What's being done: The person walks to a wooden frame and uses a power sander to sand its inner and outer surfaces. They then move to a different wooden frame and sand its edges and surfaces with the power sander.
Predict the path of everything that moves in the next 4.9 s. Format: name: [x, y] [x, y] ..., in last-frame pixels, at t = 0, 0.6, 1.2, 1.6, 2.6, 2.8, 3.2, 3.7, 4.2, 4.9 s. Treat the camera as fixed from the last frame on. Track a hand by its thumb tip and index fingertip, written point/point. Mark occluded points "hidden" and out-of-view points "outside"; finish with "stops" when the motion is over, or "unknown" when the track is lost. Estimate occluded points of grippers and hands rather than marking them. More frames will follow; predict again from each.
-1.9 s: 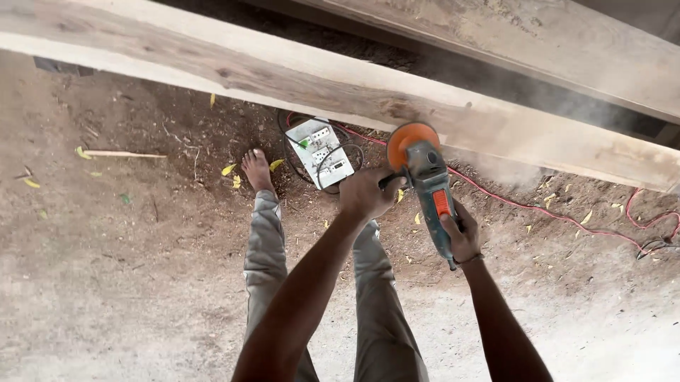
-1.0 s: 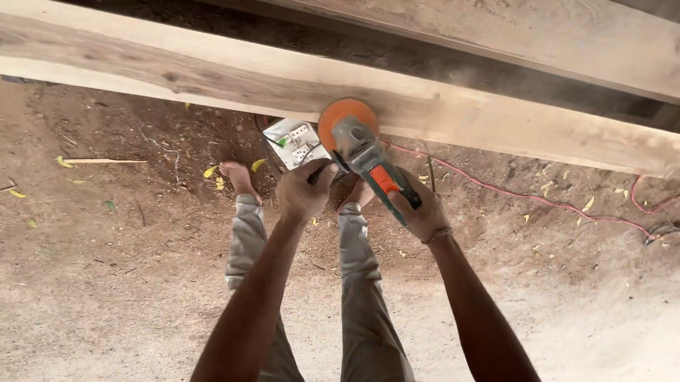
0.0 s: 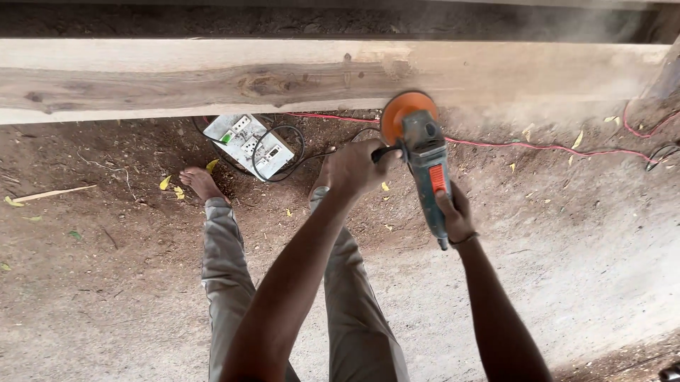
power sander with orange disc: [427, 157] [247, 126] [364, 132] [328, 132] [431, 111] [474, 122] [321, 116] [331, 92] [533, 83] [623, 105]
left hand: [399, 152]/[389, 155] [211, 142]/[214, 152] [328, 139]/[325, 146] [293, 142]/[292, 144] [394, 118]/[390, 124] [444, 120]/[433, 121] [287, 132]/[283, 134] [297, 109]/[293, 115] [501, 92]/[486, 97] [601, 103]/[574, 100]
right hand: [442, 191]/[433, 179] [283, 177]/[294, 134] [385, 183]/[398, 145] [351, 183]/[363, 144] [444, 163]/[460, 126] [477, 172]/[483, 152] [348, 168]/[360, 123] [370, 149]/[376, 102] [545, 136]/[558, 99] [609, 149]/[612, 128]

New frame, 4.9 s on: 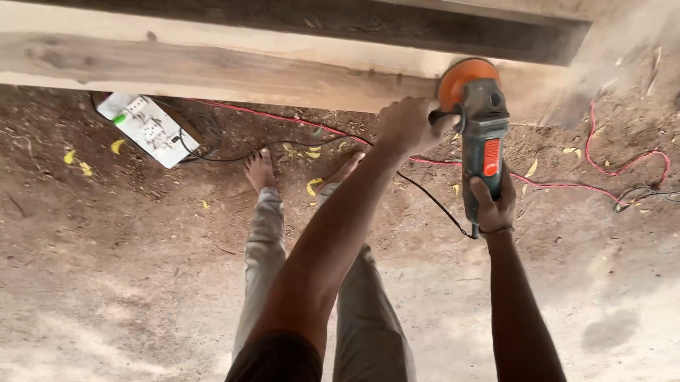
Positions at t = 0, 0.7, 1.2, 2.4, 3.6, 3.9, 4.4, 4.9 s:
power sander with orange disc: [486, 127] [196, 86] [331, 97] [561, 126] [516, 116] [516, 112] [524, 132] [509, 138]
left hand: [456, 122]/[437, 115] [160, 99]/[162, 110] [294, 102]/[291, 112] [530, 119]/[508, 125] [517, 96]/[501, 92] [513, 91]/[501, 83] [529, 108]/[517, 99] [505, 117]/[494, 110]
right hand: [470, 176]/[484, 153] [229, 147]/[250, 99] [350, 157]/[376, 115] [556, 175]/[571, 150] [491, 161]/[478, 157] [491, 157]/[479, 152] [494, 169]/[480, 169] [490, 179]/[473, 173]

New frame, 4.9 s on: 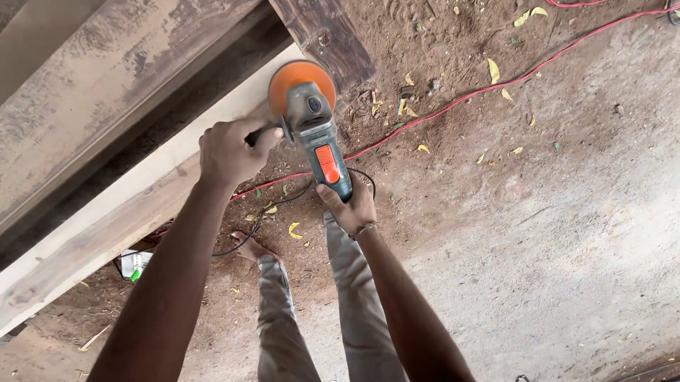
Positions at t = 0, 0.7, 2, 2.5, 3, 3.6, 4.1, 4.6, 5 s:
power sander with orange disc: [317, 135] [306, 139] [259, 181] [333, 140] [337, 146] [268, 188] [207, 229] [149, 273] [101, 305]
left hand: [277, 133]/[271, 130] [270, 137]/[264, 133] [221, 189]/[217, 185] [299, 137]/[287, 139] [300, 141]/[292, 142] [231, 194]/[226, 191] [173, 239]/[173, 241] [110, 294]/[115, 293] [71, 330]/[81, 326]
right hand: [317, 189]/[334, 176] [306, 196]/[324, 182] [274, 231]/[295, 197] [335, 191]/[342, 182] [338, 196]/[345, 182] [280, 234]/[290, 220] [223, 271]/[235, 251] [181, 303]/[191, 285] [131, 337]/[150, 303]

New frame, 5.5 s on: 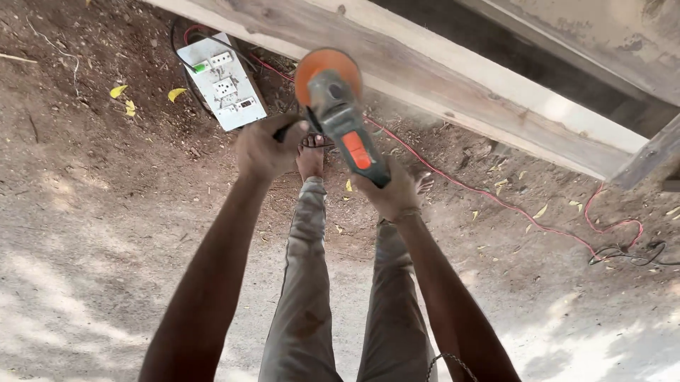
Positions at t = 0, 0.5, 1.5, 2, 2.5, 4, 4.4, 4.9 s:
power sander with orange disc: [342, 121] [306, 91] [483, 137] [568, 183] [422, 136] [607, 219] [626, 220] [628, 205]
left hand: [302, 122]/[300, 122] [265, 96]/[261, 97] [454, 137]/[442, 138] [550, 175]/[533, 177] [392, 136]/[384, 135] [596, 211]/[581, 210] [621, 208]/[603, 204] [640, 191]/[621, 186]
right hand: [349, 182]/[367, 167] [323, 150]/[341, 132] [486, 191]/[496, 176] [547, 228]/[548, 222] [435, 189]/[447, 163] [593, 257]/[598, 247] [601, 252]/[595, 245] [602, 237]/[591, 230]

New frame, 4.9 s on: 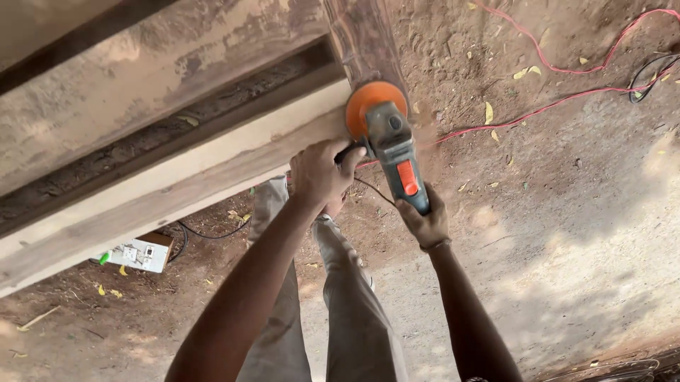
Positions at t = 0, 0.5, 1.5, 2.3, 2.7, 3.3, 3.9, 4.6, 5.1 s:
power sander with orange disc: [396, 152] [288, 71] [262, 40] [192, 78] [155, 83] [178, 89] [82, 148] [306, 62] [289, 64]
left hand: [364, 150]/[351, 154] [242, 56]/[234, 56] [215, 16]/[201, 21] [136, 67]/[132, 66] [98, 78]/[98, 80] [117, 84]/[121, 85] [27, 153]/[37, 150] [261, 40]/[251, 43] [246, 45]/[239, 43]
right hand: [399, 201]/[411, 185] [291, 137]/[320, 122] [259, 110]/[287, 106] [201, 144]/[238, 138] [177, 151]/[217, 133] [198, 152]/[229, 144] [126, 201]/[167, 175] [297, 129]/[315, 127] [287, 139]/[309, 131]

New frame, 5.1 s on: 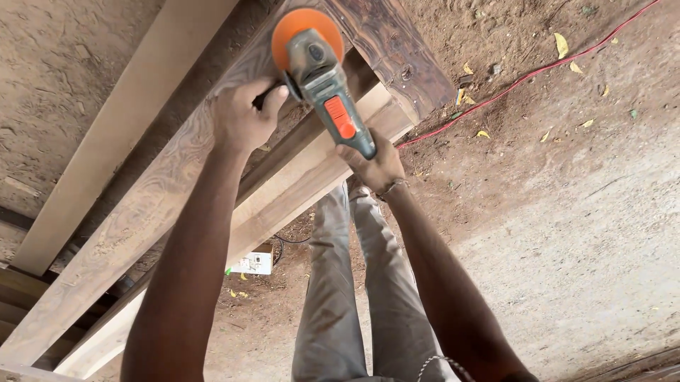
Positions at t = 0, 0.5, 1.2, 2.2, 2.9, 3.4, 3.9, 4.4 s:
power sander with orange disc: [324, 87] [337, 97] [354, 92] [243, 194] [195, 240] [246, 198] [356, 105] [291, 155]
left hand: [285, 87]/[280, 86] [301, 94]/[295, 91] [316, 90]/[308, 90] [206, 205]/[205, 200] [163, 256]/[165, 252] [207, 216]/[212, 211] [315, 106]/[304, 102] [252, 167]/[243, 161]
right hand: [339, 153]/[358, 137] [347, 156]/[361, 144] [360, 154]/[369, 144] [265, 235]/[280, 216] [219, 274]/[236, 253] [274, 234]/[292, 222] [372, 156]/[384, 150] [315, 197]/[321, 191]

